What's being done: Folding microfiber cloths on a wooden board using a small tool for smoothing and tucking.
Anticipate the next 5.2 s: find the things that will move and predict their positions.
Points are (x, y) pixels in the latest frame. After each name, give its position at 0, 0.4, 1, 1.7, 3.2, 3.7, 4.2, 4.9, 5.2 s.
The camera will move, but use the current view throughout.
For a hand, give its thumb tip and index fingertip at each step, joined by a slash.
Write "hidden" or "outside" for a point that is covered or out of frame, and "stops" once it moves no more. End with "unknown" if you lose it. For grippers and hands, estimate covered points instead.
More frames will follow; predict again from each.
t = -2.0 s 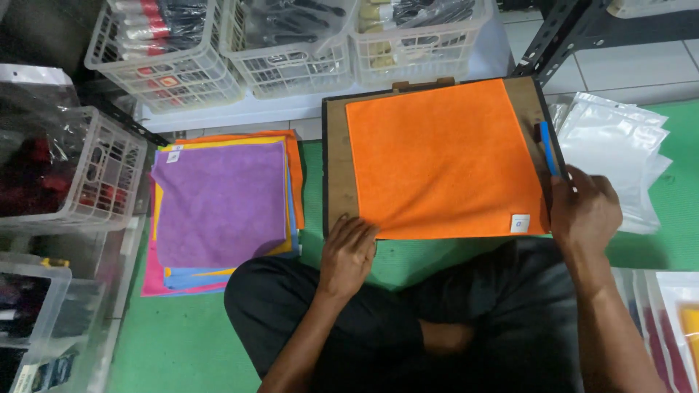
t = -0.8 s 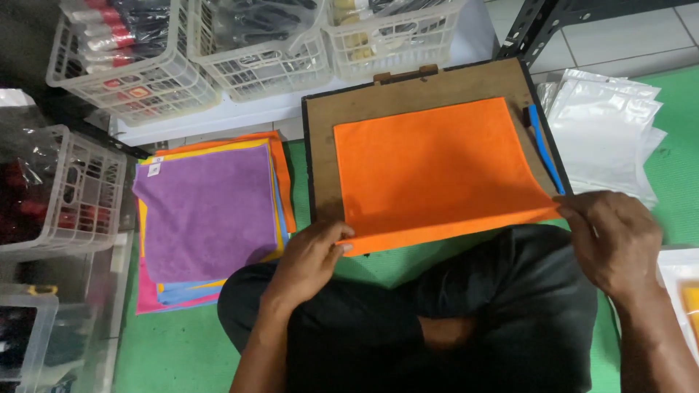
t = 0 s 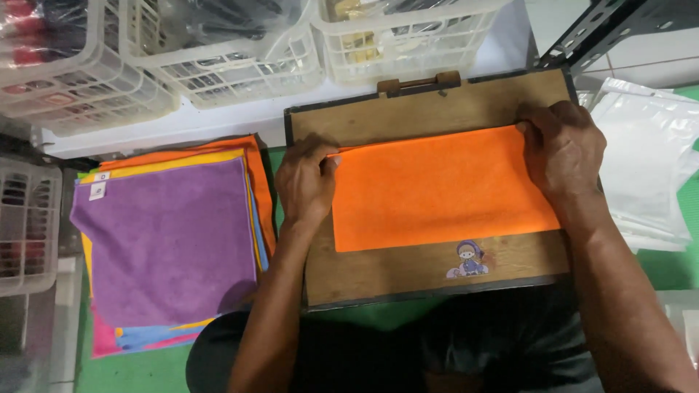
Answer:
orange microfiber cloth: (437, 189) (435, 187) (437, 172) (436, 205) (445, 197) (432, 198) (435, 201) (432, 193) (434, 195)
small blue brush: (592, 204) (592, 204) (592, 204) (592, 204) (498, 201) (571, 169) (593, 174) (520, 233) (601, 213)
left hand: (330, 162)/(334, 155) (332, 157)/(338, 138) (319, 154)/(325, 139) (334, 266)/(342, 266) (376, 215)/(360, 171) (374, 207)/(367, 166) (376, 210)/(369, 167) (372, 210)/(361, 167) (374, 212)/(363, 170)
right hand: (526, 126)/(524, 112) (522, 131)/(513, 117) (571, 119)/(559, 109) (543, 238)/(540, 223) (488, 238)/(491, 228) (546, 198)/(539, 212) (581, 205)/(582, 186) (531, 268)/(530, 251) (592, 250)/(605, 221)

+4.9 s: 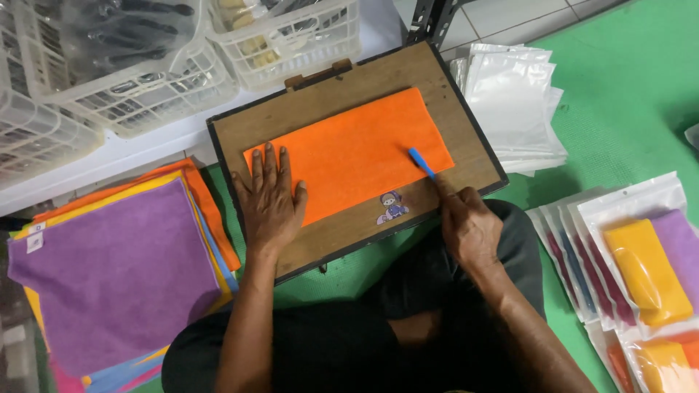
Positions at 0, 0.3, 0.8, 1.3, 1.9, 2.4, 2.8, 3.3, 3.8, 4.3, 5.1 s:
small blue brush: (429, 172) (483, 139) (474, 131) (428, 160) (313, 215) (459, 150) (464, 136) (484, 134) stops
left hand: (301, 183)/(283, 150) (305, 185)/(287, 153) (311, 225)/(308, 215) (295, 206)/(293, 181) (265, 211)/(271, 178) (268, 211)/(271, 180) (306, 219)/(301, 189) (408, 134)/(414, 111) (428, 102)/(400, 104) (389, 101)/(387, 106) (377, 100)/(378, 90)
right hand: (446, 199)/(442, 186) (486, 170)/(487, 144) (477, 151)/(479, 130) (433, 183)/(432, 166) (332, 238)/(316, 217) (459, 179)/(456, 159) (465, 151)/(469, 129) (434, 155)/(454, 144) (439, 147)/(442, 138) (436, 153)/(430, 125) (424, 164)/(411, 136)

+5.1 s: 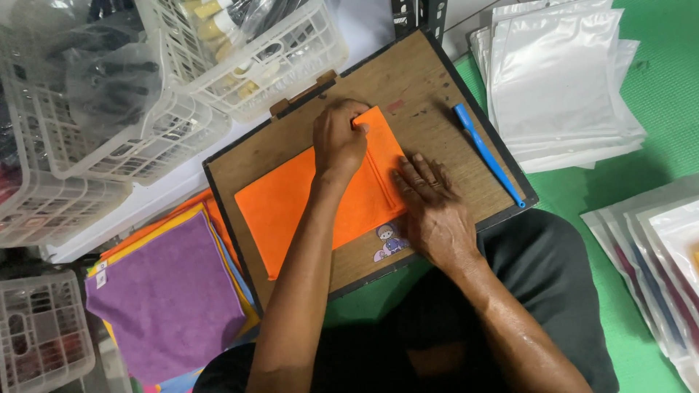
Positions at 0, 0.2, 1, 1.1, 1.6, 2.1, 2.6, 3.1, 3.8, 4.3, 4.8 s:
orange microfiber cloth: (339, 202) (340, 199) (314, 198) (314, 198) (314, 197) (313, 200) (328, 203) (321, 201) (319, 206) (320, 214) (326, 211)
left hand: (362, 123)/(364, 110) (361, 122)/(362, 109) (376, 136)/(387, 122) (381, 139)/(386, 120) (387, 142)/(377, 129) (385, 118)/(359, 111) (343, 127)/(337, 116) (344, 136)/(329, 115) (342, 141)/(340, 124) (348, 143)/(350, 126) (323, 171)/(322, 142)
right hand: (412, 202)/(394, 171) (411, 202)/(394, 172) (401, 221)/(395, 177) (391, 227)/(394, 176) (370, 232)/(393, 175) (389, 204)/(412, 185) (387, 213)/(377, 174) (374, 219)/(354, 194) (354, 246)/(353, 200) (339, 220)/(348, 179) (348, 202)/(347, 174)

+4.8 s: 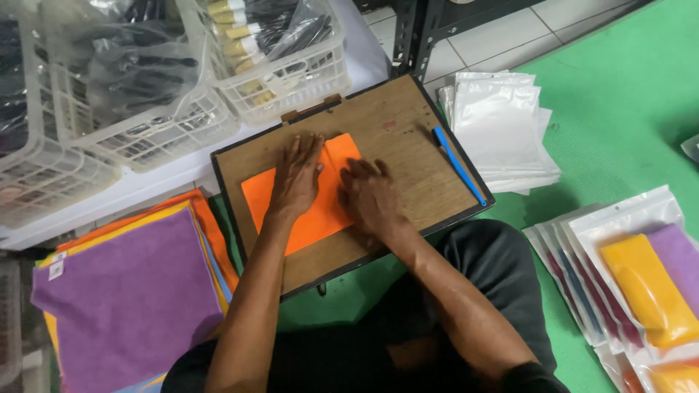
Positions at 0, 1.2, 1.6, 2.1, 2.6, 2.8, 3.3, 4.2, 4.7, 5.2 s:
orange microfiber cloth: (317, 199) (302, 191) (294, 192) (291, 189) (294, 186) (297, 186) (305, 184) (320, 186) (323, 190) (313, 188)
left hand: (319, 163)/(321, 138) (249, 172)/(247, 171) (245, 174)/(239, 164) (232, 174)/(239, 164) (235, 170)/(241, 159) (235, 169)/(247, 161) (262, 171)/(256, 164) (279, 169)/(276, 168) (286, 179)/(280, 169) (282, 178)/(276, 165)
right hand: (339, 191)/(339, 168) (316, 196)/(328, 140) (298, 212)/(307, 166) (261, 237)/(264, 220) (258, 246)/(243, 226) (266, 237)/(256, 228) (284, 223)/(297, 211) (323, 218)/(329, 213) (324, 216)/(331, 215) (310, 219)/(316, 213)

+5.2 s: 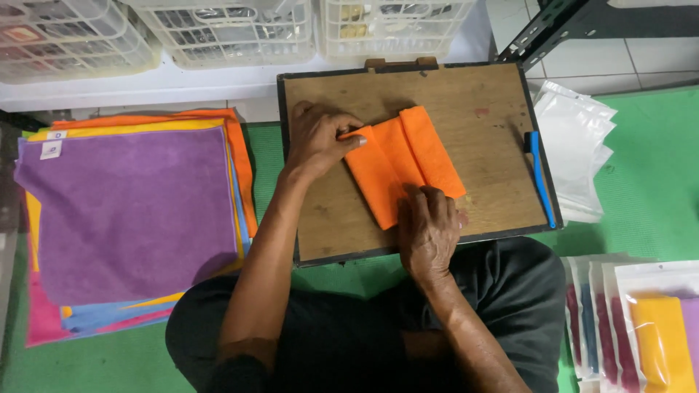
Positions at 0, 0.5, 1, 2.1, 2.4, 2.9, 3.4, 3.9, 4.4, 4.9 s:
orange microfiber cloth: (403, 166) (407, 168) (414, 174) (430, 172) (431, 169) (429, 167) (431, 187) (461, 196) (485, 152) (480, 97)
left hand: (362, 143)/(361, 127) (342, 145)/(369, 147) (362, 164)/(373, 152) (436, 134)/(419, 129) (433, 133)/(411, 131) (428, 131)/(415, 116) (415, 162)/(416, 142) (426, 199)/(447, 167) (440, 142)/(474, 133) (445, 107)/(466, 89)
right hand: (400, 199)/(407, 194) (367, 228)/(397, 194) (420, 218)/(420, 205) (458, 197)/(459, 190) (463, 193)/(463, 193) (459, 190)/(473, 183) (468, 204)/(477, 192) (513, 219)/(510, 201) (538, 175)/(531, 159) (522, 112)/(515, 106)

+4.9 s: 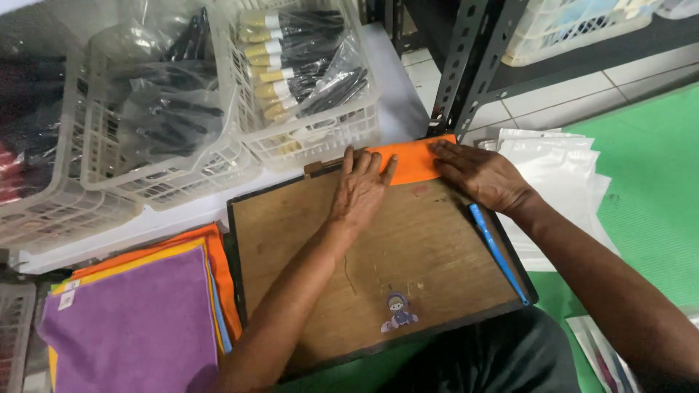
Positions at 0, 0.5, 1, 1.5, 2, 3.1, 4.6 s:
purple microfiber cloth: (137, 325) (137, 325) (137, 325) (137, 325) (137, 325) (148, 308) outside
left hand: (379, 179)/(393, 159) (388, 177)/(396, 152) (399, 193)/(402, 156) (365, 263)/(359, 225) (255, 335)/(259, 324) (174, 262)/(161, 242) outside/(236, 360)
right hand: (447, 171)/(440, 165) (450, 164)/(444, 157) (462, 174)/(449, 149) (510, 225)/(498, 203) (391, 364)/(379, 353) (208, 228)/(211, 219) (641, 311)/(658, 329)

